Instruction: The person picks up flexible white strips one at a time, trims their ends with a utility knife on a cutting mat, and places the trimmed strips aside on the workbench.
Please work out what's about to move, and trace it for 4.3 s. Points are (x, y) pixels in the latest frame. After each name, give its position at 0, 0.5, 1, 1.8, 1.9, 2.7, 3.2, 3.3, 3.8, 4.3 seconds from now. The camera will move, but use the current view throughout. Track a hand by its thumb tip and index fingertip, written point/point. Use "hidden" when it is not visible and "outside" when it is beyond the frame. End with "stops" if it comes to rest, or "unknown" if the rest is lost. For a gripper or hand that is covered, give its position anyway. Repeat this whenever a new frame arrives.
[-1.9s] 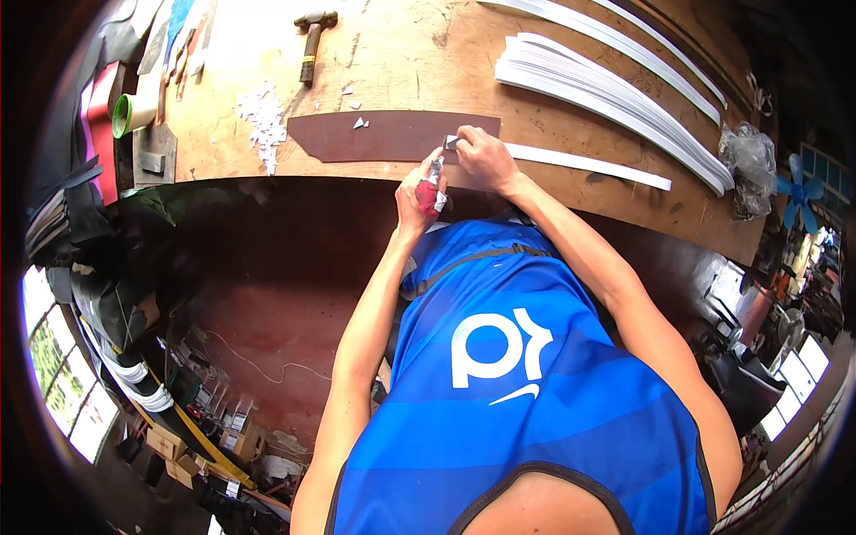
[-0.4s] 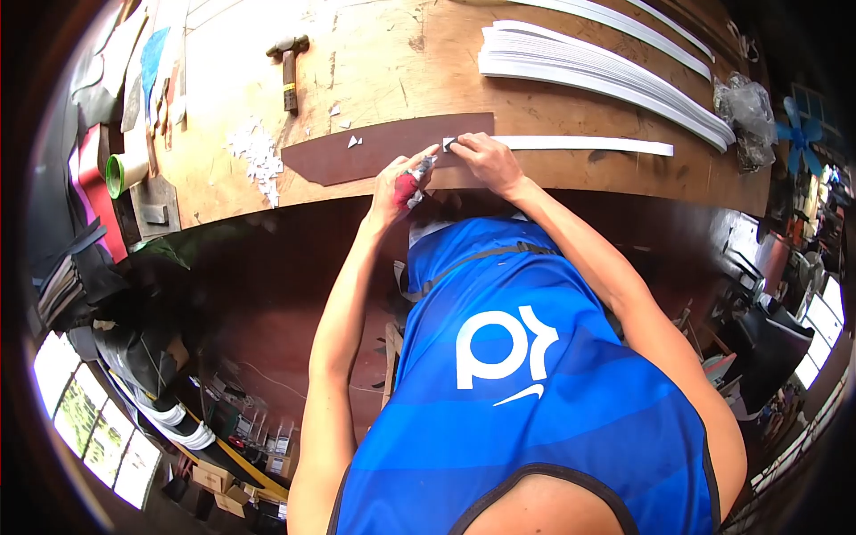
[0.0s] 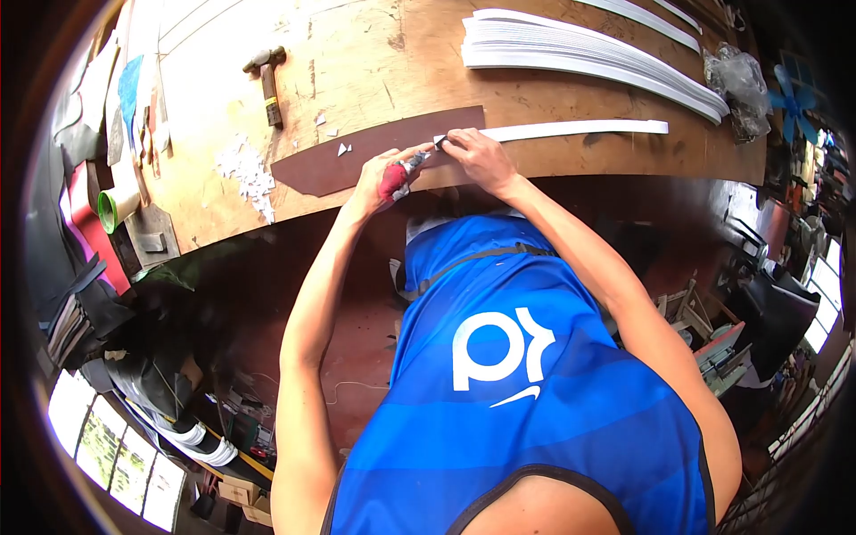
utility knife with red wrapped handle: (403, 170) (405, 168) (410, 167) (400, 172) (401, 168) (407, 163) (399, 168) (401, 163) (379, 199) (457, 193)
left hand: (419, 169)/(430, 146) (421, 169)/(432, 145) (422, 170)/(435, 141) (413, 176)/(427, 149) (413, 172)/(428, 148) (423, 162)/(433, 141) (418, 164)/(425, 149) (421, 158)/(429, 144) (389, 177)/(379, 165) (456, 178)/(440, 167)

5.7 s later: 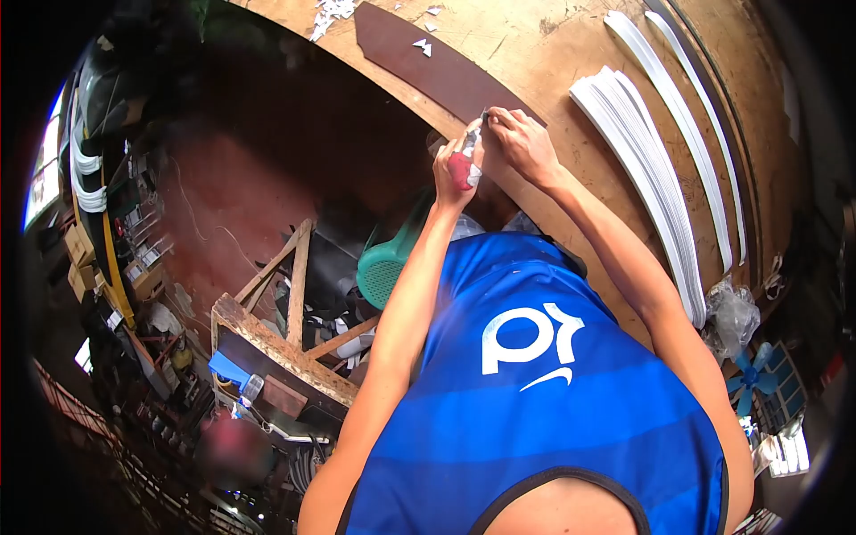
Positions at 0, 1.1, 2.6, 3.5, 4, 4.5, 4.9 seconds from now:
utility knife with red wrapped handle: (465, 154) (480, 93) (492, 104) outside (603, 3) (602, 6) (594, 6)
flexible white strip: (559, 214) (570, 191) (589, 215) (693, 178) (688, 162) (682, 154) (682, 155)
left hand: (478, 145)/(478, 128) (467, 87)/(483, 80) (485, 114)/(483, 108) (563, 1)/(570, 1) (600, 13)/(598, 7) (602, 17)/(591, 10) (594, 18)/(581, 9)
right hand: (499, 137)/(494, 124) (498, 129)/(503, 108) (655, 279)/(651, 280) (732, 279)/(729, 281) (718, 266)/(719, 274) (711, 268)/(711, 276) (715, 265)/(714, 268)

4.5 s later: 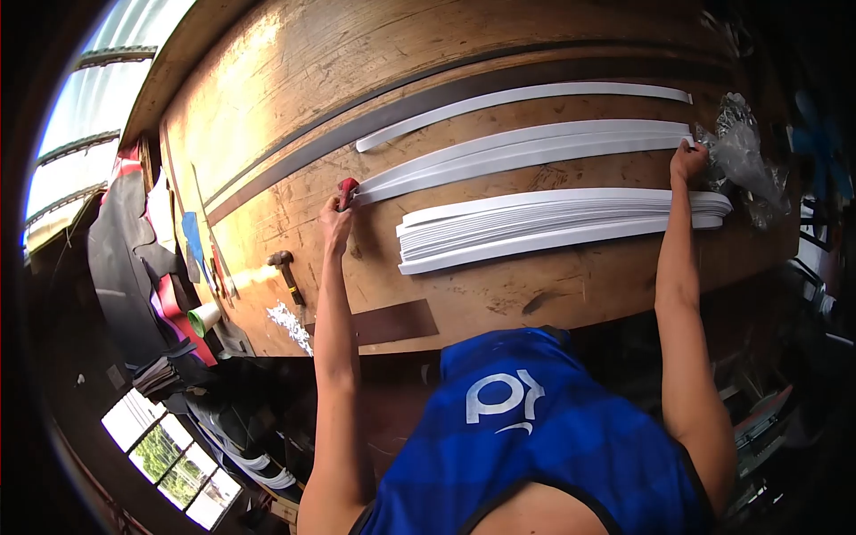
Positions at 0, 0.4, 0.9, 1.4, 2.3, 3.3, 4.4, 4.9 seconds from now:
utility knife with red wrapped handle: (346, 193) (348, 194) (346, 196) (322, 254) (357, 347) (379, 366) (387, 364) (388, 364)
flexible white strip: hidden hidden hidden hidden (528, 290) (472, 323) stops
left hand: (356, 200)/(350, 202) (358, 203)/(351, 205) (357, 203)/(350, 205) (333, 245)/(323, 246) (363, 335)/(359, 328) (380, 356)/(376, 347) (386, 352)/(378, 342) (388, 351)/(380, 342)
right hand: (683, 138)/(692, 143) (680, 135)/(683, 137) (678, 136)/(685, 136) (644, 169)/(648, 167) (421, 295)/(418, 287) (406, 334)/(392, 326) (399, 334)/(394, 331) (399, 335)/(393, 332)

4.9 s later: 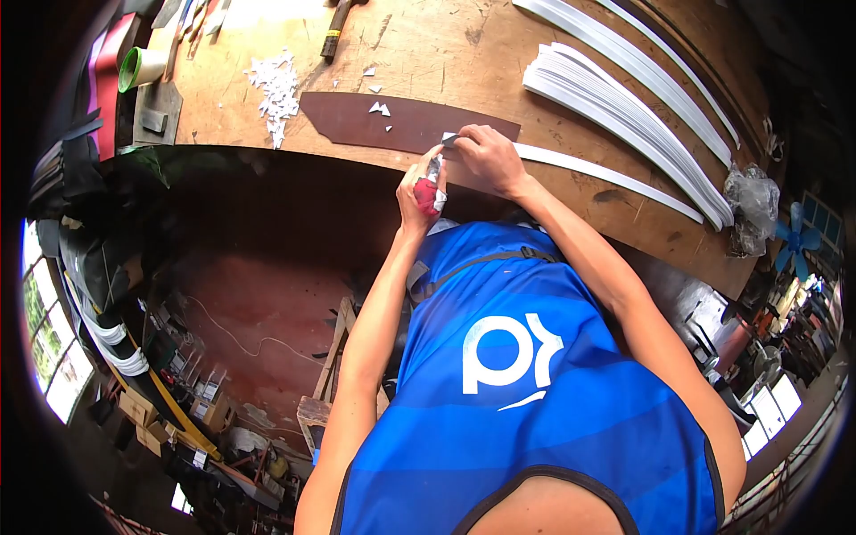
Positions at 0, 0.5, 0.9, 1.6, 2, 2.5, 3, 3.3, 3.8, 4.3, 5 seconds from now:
utility knife with red wrapped handle: (429, 183) (429, 182) (428, 188) (428, 188) (425, 183) (435, 183) (437, 185) (427, 184) (406, 167) (407, 152) (415, 153)
left hand: (443, 164)/(439, 146) (441, 163)/(437, 149) (439, 167)/(439, 153) (442, 170)/(440, 151) (437, 164)/(434, 144) (446, 169)/(442, 145) (448, 171)/(443, 145) (438, 165)/(436, 150) (429, 159)/(439, 141) stops

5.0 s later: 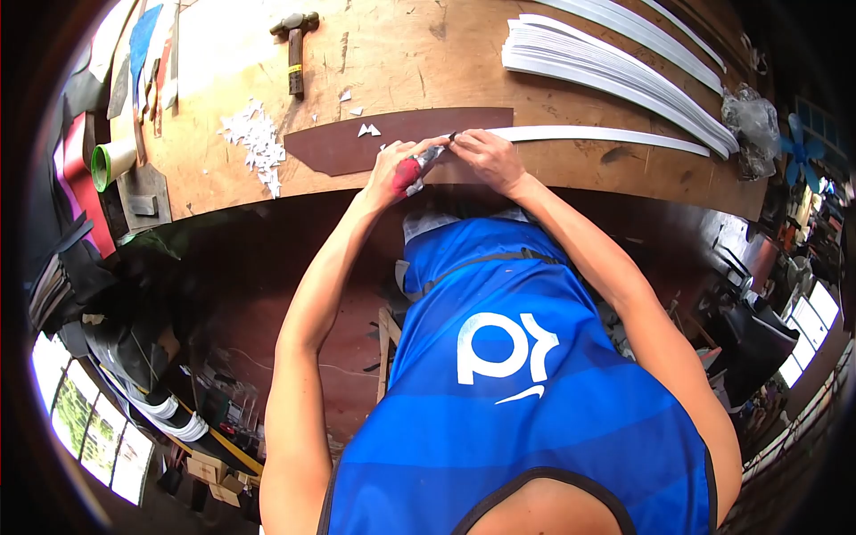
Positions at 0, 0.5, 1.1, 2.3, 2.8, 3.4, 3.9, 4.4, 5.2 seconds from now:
utility knife with red wrapped handle: (416, 166) (412, 173) (405, 169) (413, 169) (411, 172) (400, 180) (404, 170) (398, 178) (460, 194)
left hand: (428, 165)/(444, 140) (424, 168)/(437, 147) (417, 168)/(431, 147) (428, 167)/(443, 142) (424, 172)/(438, 146) (417, 175)/(429, 151) (423, 161)/(431, 146) (410, 162)/(411, 148) (459, 177)/(445, 166)

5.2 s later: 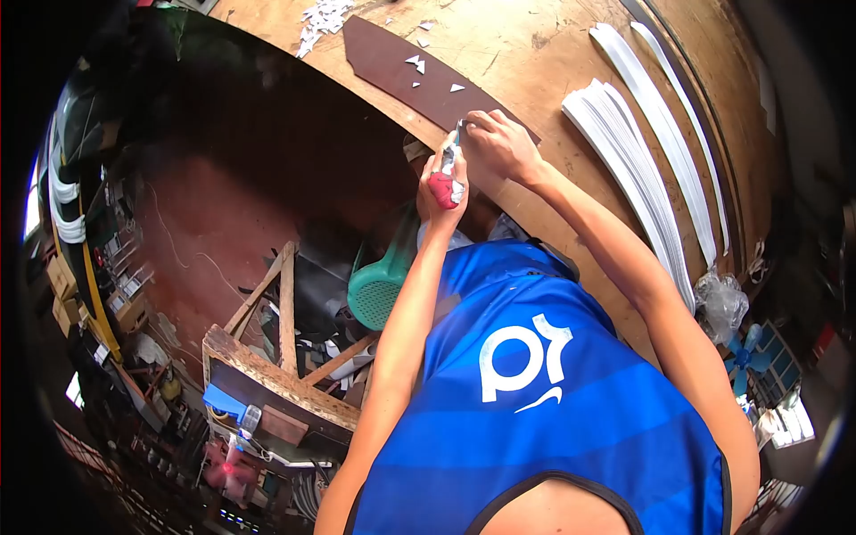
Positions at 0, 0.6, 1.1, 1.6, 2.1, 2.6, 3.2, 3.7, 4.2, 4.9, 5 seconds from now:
utility knife with red wrapped handle: (447, 169) (448, 170) (446, 170) (451, 165) (445, 166) (412, 156) (460, 117) (471, 118) (455, 101) (591, 16) (593, 19)
flexible white strip: hidden hidden hidden (559, 201) (565, 192) (584, 207) (584, 203) (594, 223) (595, 228) (684, 178) (682, 176)
left hand: (458, 154)/(454, 138) (460, 151)/(456, 137) (459, 154)/(457, 139) (463, 147)/(458, 129) (458, 154)/(457, 139) (434, 153)/(441, 142) (451, 115)/(475, 103) (466, 123)/(470, 110) (451, 107)/(450, 100) (592, 26)/(581, 16) (594, 30)/(585, 20)
right hand: (476, 144)/(474, 137) (478, 143)/(476, 137) (477, 144)/(473, 136) (478, 147)/(469, 132) (477, 144)/(471, 134) (478, 138)/(473, 128) (559, 191)/(558, 180) (627, 263)/(624, 263) (647, 281)/(642, 287) (704, 261)/(700, 263) (700, 260)/(696, 262)

